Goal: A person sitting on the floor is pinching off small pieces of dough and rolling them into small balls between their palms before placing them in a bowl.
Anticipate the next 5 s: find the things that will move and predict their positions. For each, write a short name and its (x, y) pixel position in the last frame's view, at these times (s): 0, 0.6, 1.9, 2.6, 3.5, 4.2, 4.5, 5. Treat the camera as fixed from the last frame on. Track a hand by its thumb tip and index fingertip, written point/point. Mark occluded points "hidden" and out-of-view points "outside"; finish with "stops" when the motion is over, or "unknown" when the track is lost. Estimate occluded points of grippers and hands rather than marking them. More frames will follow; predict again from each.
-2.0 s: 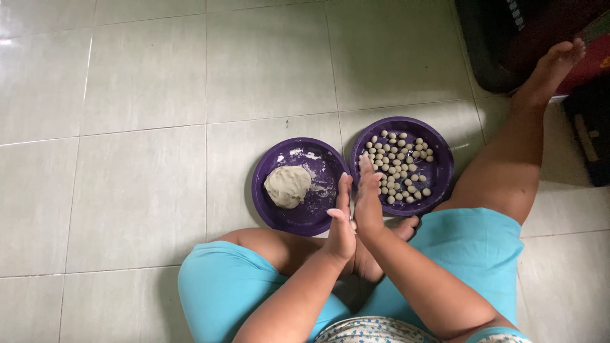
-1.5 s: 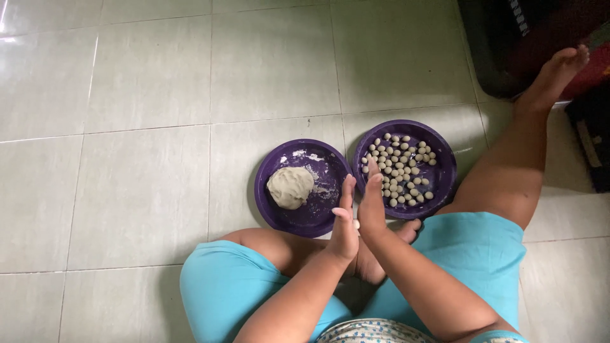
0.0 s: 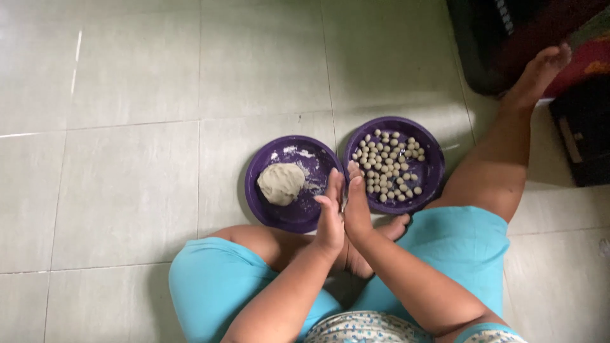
left hand: (316, 195)/(331, 171) (300, 190)/(313, 167) (376, 173)/(375, 171) (289, 181)/(289, 179) (280, 211)/(285, 183) (281, 210)/(285, 182) (279, 210)/(284, 182) (292, 201)/(286, 173)
right hand: (344, 195)/(336, 176) (346, 189)/(338, 176) (405, 179)/(401, 182) (323, 196)/(320, 200) (297, 192)/(291, 189) (298, 199)/(295, 185) (296, 200)/(294, 191) (326, 201)/(325, 196)

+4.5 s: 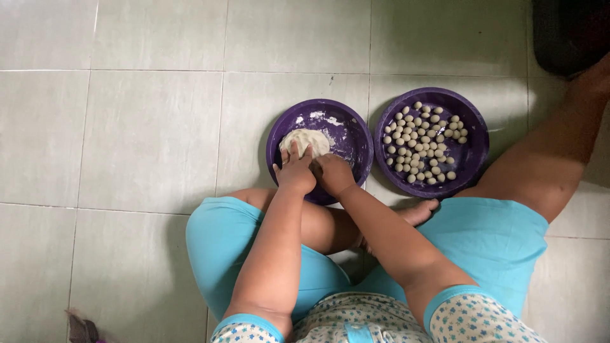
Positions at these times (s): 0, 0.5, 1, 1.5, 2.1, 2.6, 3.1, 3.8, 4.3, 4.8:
left hand: (300, 175)/(308, 146) (314, 168)/(311, 137) (321, 137)/(361, 126) (328, 159)/(359, 136) (331, 158)/(358, 136) (331, 163)/(347, 133) (331, 167)/(343, 140) (374, 180)/(378, 153) (359, 176)/(373, 148) (345, 172)/(360, 150)
right hand: (317, 167)/(315, 157) (351, 173)/(350, 167) (355, 173)/(360, 173) (393, 167)/(371, 136) (385, 180)/(365, 146) (385, 182)/(365, 151) (392, 188)/(371, 152) (407, 168)/(399, 142) (415, 144)/(402, 114) (398, 173)/(386, 149)

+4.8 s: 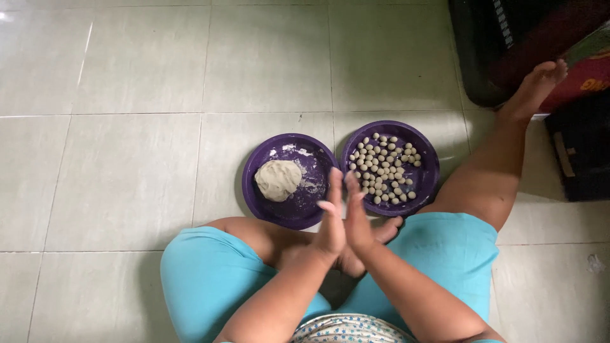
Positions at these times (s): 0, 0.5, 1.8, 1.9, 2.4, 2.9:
right hand: (362, 194)/(351, 174) (345, 209)/(333, 187) (368, 189)/(357, 166) (359, 199)/(346, 177) (352, 196)/(344, 179) (353, 199)/(340, 181)

